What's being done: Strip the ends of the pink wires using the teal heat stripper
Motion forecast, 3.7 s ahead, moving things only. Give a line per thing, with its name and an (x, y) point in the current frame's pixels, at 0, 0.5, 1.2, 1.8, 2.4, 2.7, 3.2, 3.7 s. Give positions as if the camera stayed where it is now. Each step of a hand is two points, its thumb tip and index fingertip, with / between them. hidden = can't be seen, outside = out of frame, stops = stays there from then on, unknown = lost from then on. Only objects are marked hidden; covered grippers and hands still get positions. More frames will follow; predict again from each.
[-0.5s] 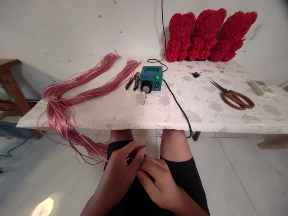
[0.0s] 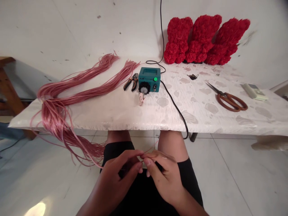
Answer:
single pink wire: (126, 163) (102, 170) (113, 182) (82, 185) (72, 200) (70, 201) (79, 196) (82, 195)
left hand: (139, 162)/(144, 155) (144, 163)/(153, 164) (133, 169)/(136, 175) (134, 180)/(146, 177) (131, 213)/outside outside outside outside
right hand: (147, 160)/(140, 163) (143, 166)/(141, 176) (148, 180)/(138, 165) (142, 178)/(141, 186) outside outside outside (140, 212)/(149, 211)

